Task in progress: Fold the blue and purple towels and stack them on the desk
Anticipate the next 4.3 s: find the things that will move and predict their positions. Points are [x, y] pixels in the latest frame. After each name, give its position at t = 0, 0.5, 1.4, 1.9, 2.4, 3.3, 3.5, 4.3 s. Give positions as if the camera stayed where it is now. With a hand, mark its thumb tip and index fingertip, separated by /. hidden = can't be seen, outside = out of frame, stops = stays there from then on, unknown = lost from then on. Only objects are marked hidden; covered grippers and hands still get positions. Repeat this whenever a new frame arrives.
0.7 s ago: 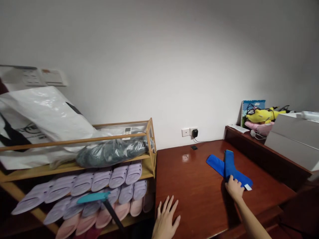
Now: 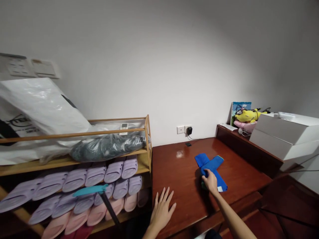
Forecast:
blue towel with green trim: [209, 167] [184, 182] [176, 188] [180, 190] [180, 186] [195, 193] [192, 194] [189, 196]
blue-purple towel with white tag: [213, 173] [213, 173] [218, 174] [223, 164] stops
left hand: [174, 205]/[174, 191] [173, 206]/[175, 190] [174, 225]/[181, 213] [168, 200]/[168, 198] [162, 156]/[166, 158] [191, 204]/[190, 201] [177, 194]/[177, 199] [169, 201]/[169, 190]
right hand: [206, 175]/[205, 170] [190, 188]/[188, 180] [223, 187]/[222, 182] [186, 206]/[182, 184] [184, 193]/[183, 185] [203, 187]/[202, 188] [207, 186]/[207, 184] [195, 189]/[197, 179]

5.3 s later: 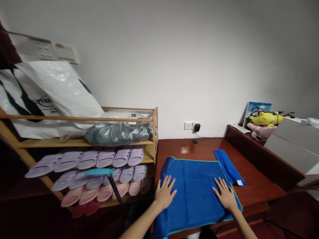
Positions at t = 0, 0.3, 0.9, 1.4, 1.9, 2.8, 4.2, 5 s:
blue towel with green trim: [195, 195] [195, 193] [204, 190] [199, 190] [197, 190] [198, 185] [198, 181] [198, 175]
left hand: [176, 191]/[176, 180] [160, 194]/[163, 182] [192, 194]/[192, 182] [155, 188]/[156, 179] [172, 198]/[173, 184] [171, 200]/[173, 186] [170, 175]/[167, 166] [170, 174]/[167, 166]
right hand: [214, 189]/[216, 178] [219, 188]/[221, 177] [221, 186]/[225, 178] [223, 182]/[226, 174] [223, 187]/[226, 178] [225, 176]/[226, 170] [217, 175]/[217, 167] unknown

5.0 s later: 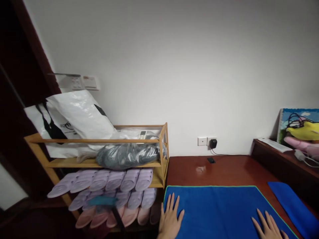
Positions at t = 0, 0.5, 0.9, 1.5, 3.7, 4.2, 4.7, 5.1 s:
blue towel with green trim: [219, 215] [223, 228] [222, 219] [225, 233] [222, 221] [221, 220] [214, 234] [208, 217]
left hand: [181, 209]/[178, 195] [184, 236]/[184, 214] outside/[187, 228] outside [215, 183]/[210, 178] [211, 183]/[207, 179] [193, 161]/[190, 159] [170, 163]/[171, 166]

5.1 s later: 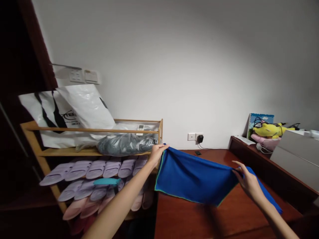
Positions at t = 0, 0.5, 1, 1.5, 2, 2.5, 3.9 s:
blue towel with green trim: [195, 177] [202, 185] [204, 201] [208, 201] [197, 220] [191, 208] [188, 206]
left hand: [170, 145]/[170, 149] [162, 160]/[162, 156] [153, 175]/[152, 173] [150, 173]/[152, 171] [152, 180]/[153, 180] [163, 177]/[161, 176] [171, 206]/[170, 192]
right hand: [234, 172]/[233, 165] [246, 164]/[246, 163] [248, 177]/[249, 175] [254, 188]/[255, 183] [243, 183]/[244, 186] [215, 179]/[215, 181] [197, 204]/[199, 192]

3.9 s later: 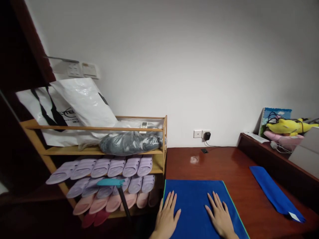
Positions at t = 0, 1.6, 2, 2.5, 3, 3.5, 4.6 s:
blue towel with green trim: [197, 209] [196, 197] [194, 192] [195, 192] [197, 197] [198, 189] [194, 163]
left hand: [179, 209]/[177, 194] [185, 192]/[183, 182] [173, 175]/[182, 170] [170, 175]/[172, 168] unknown
right hand: [207, 207]/[208, 194] [222, 183]/[215, 178] [209, 174]/[197, 171] [217, 174]/[217, 170] [210, 213]/[208, 198] [214, 219]/[216, 203] [207, 184]/[208, 177]

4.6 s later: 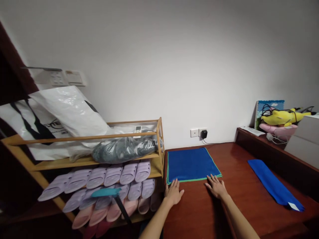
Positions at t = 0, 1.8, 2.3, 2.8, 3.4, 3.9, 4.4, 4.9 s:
blue-purple towel with white tag: [273, 184] [273, 184] [254, 194] [231, 207] [218, 213] [211, 222] [209, 230] [216, 220]
left hand: [182, 190]/[179, 181] [182, 191]/[180, 179] [180, 191]/[180, 180] [199, 215]/[202, 208] [200, 221]/[202, 208] [205, 238]/outside outside [219, 227]/[215, 209]
right hand: [206, 183]/[208, 176] [239, 184]/[239, 174] unknown

